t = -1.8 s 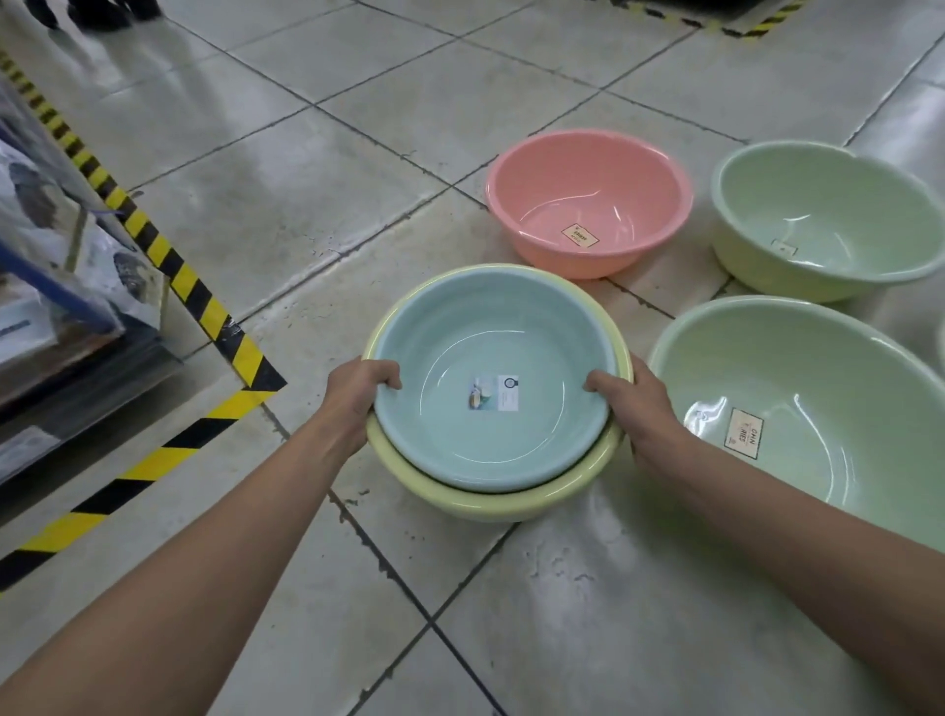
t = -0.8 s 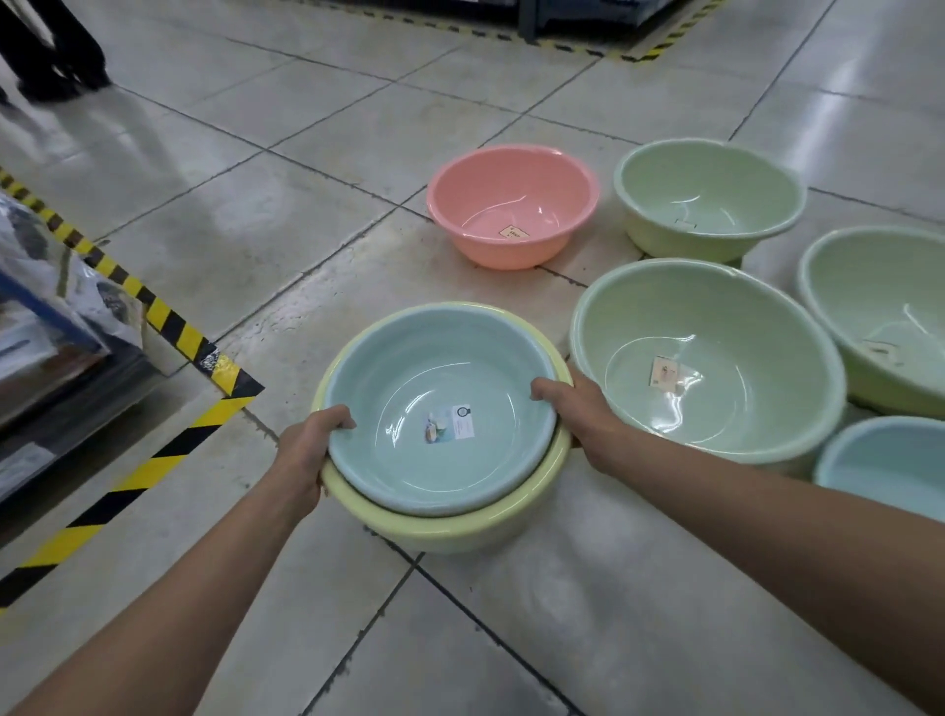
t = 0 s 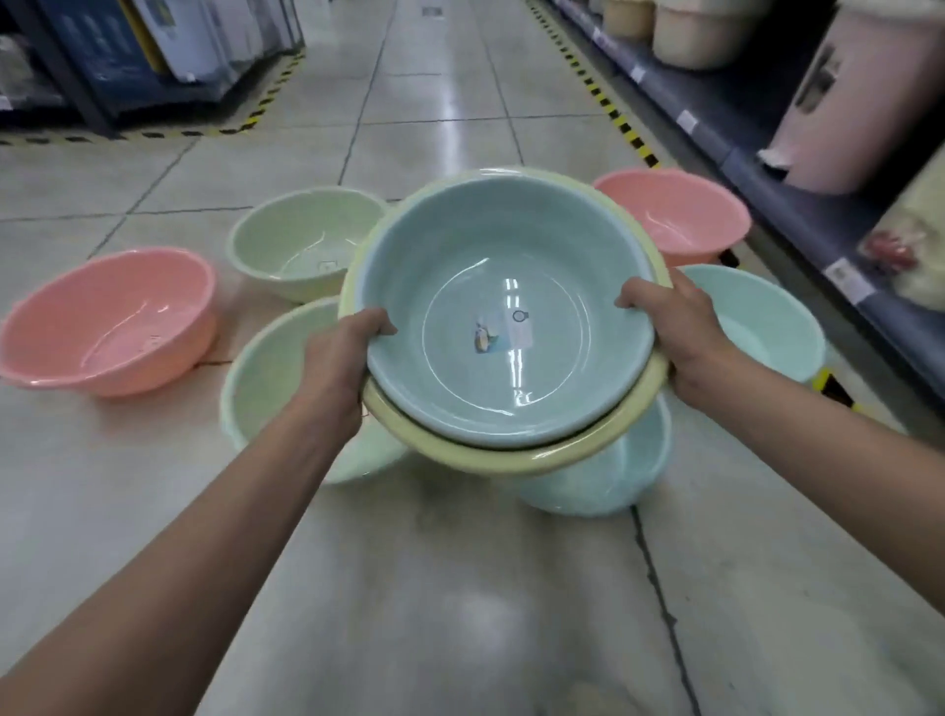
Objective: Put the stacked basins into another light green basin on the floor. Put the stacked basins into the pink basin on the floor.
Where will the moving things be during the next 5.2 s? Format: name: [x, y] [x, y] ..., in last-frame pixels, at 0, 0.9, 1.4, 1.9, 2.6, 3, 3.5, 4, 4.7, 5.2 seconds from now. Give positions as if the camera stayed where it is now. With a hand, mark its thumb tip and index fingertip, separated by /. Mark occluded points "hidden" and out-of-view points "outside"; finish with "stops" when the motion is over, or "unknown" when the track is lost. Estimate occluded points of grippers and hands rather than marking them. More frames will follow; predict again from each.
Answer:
stack of basins, light blue inside yellow: [505, 319] [590, 421] [587, 421] [635, 322] [762, 267] [760, 285] [749, 310] [700, 341] [309, 175] outside
left hand: [397, 330]/[396, 322] [506, 407]/[505, 400] [513, 400]/[513, 393] [552, 279]/[549, 293] [695, 222]/[687, 227] [694, 261]/[682, 266] [691, 271]/[678, 292] [624, 316]/[619, 324] [66, 176]/[142, 229] unknown
right hand: [619, 300]/[615, 280] [679, 407]/[674, 396] [672, 420]/[671, 394] [736, 311]/[724, 300] [850, 264]/[834, 259] [843, 279]/[837, 271] [824, 308]/[813, 304] [780, 344]/[769, 333] [494, 123]/[492, 112] outside

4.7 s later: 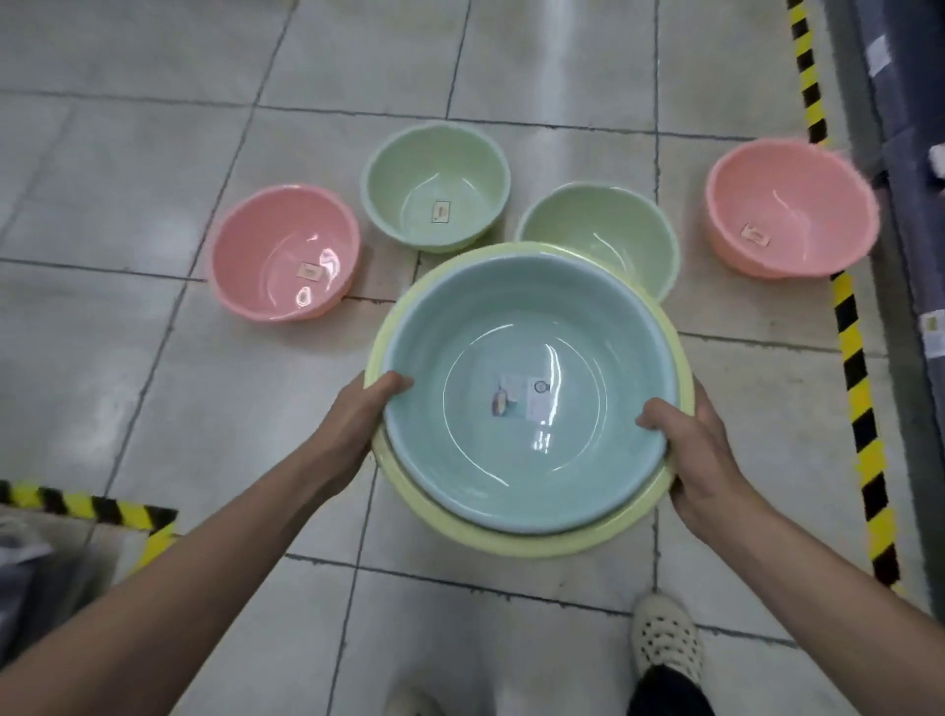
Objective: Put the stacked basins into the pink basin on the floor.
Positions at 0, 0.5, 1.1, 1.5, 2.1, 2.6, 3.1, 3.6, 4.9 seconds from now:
stack of basins, light blue inside yellow: [529, 397] [97, 265] outside [126, 141] [247, 194] [266, 220] [267, 231] [271, 236] [448, 257]
pink basin: [283, 252] [283, 252] [283, 252] [283, 252] [283, 252] [283, 252] [283, 252] [326, 211] [487, 235]
left hand: [409, 384]/[420, 375] outside outside [39, 143]/[71, 163] [183, 191]/[205, 202] [208, 223]/[221, 227] [209, 237]/[214, 235] [212, 235]/[224, 240] [396, 210]/[415, 209]
right hand: [640, 419]/[641, 366] [259, 264]/[263, 175] [49, 56]/[119, 52] [182, 131]/[205, 121] [293, 205]/[303, 184] [311, 232]/[319, 211] [307, 231]/[321, 218] [309, 236]/[331, 242] [483, 299]/[509, 301]

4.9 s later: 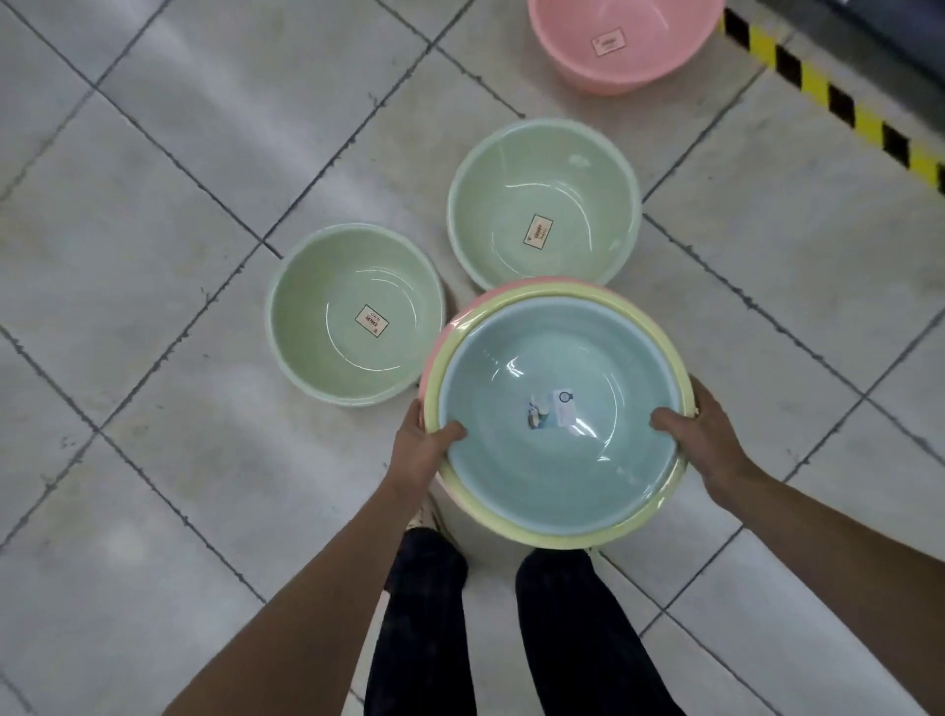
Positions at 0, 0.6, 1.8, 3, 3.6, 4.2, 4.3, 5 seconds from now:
stack of basins, light blue inside yellow: [558, 415] [559, 391] [550, 400] [261, 288] [336, 301] [352, 319] [353, 320] [342, 263]
pink basin: [465, 313] [522, 298] [513, 289] [88, 241] [222, 269] [265, 260] [265, 262] [258, 342]
left hand: [466, 435]/[450, 398] [488, 398]/[481, 367] [468, 408]/[453, 364] [184, 337]/[172, 302] [276, 346]/[262, 314] [300, 355]/[284, 329] [298, 354]/[287, 331] [261, 291]/[252, 259]
right hand: [653, 422]/[652, 387] [632, 412]/[636, 373] [635, 410]/[632, 362] [335, 251]/[312, 205] [396, 270]/[389, 243] [404, 297]/[406, 267] [405, 297]/[405, 269] [422, 241]/[408, 193]

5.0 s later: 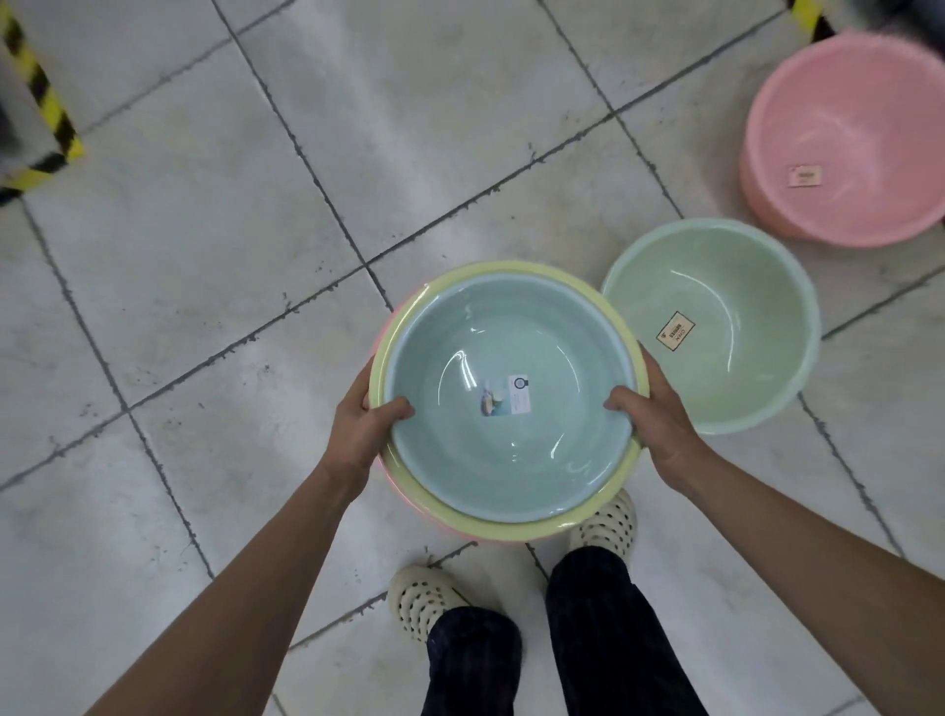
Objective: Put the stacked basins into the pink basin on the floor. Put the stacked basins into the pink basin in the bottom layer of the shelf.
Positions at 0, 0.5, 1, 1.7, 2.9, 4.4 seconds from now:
stack of basins, light blue inside yellow: [509, 399] [844, 289] [920, 271] [764, 313] [804, 279] outside
pink basin: [416, 509] [629, 356] [760, 307] [656, 318] [762, 157] [938, 38]
left hand: [412, 410]/[402, 355] [691, 249]/[677, 170] [797, 217]/[798, 169] [702, 263]/[708, 238] [721, 225]/[724, 207] outside
right hand: [607, 401]/[609, 342] outside outside [816, 370]/[855, 335] [873, 340]/[934, 287] outside

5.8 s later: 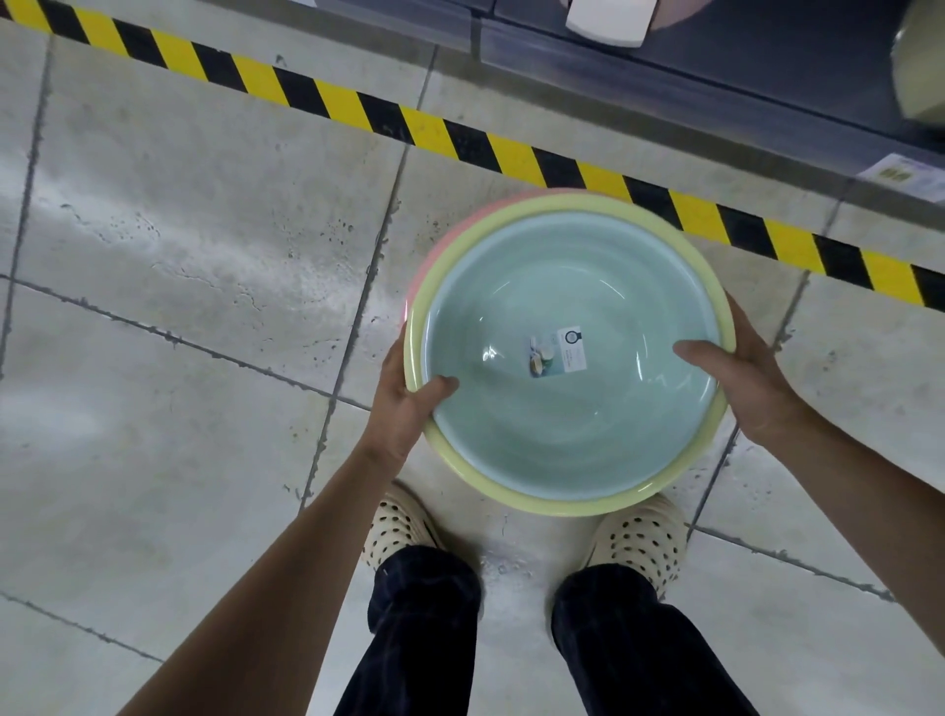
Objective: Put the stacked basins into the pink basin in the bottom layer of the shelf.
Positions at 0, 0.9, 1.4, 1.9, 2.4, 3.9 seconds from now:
stack of basins, light blue inside yellow: [569, 354] [173, 387] hidden hidden outside outside
pink basin: [450, 241] outside hidden hidden outside outside
left hand: [456, 382]/[437, 332] outside unknown
right hand: [670, 348]/[685, 287] [526, 292]/[556, 25] unknown

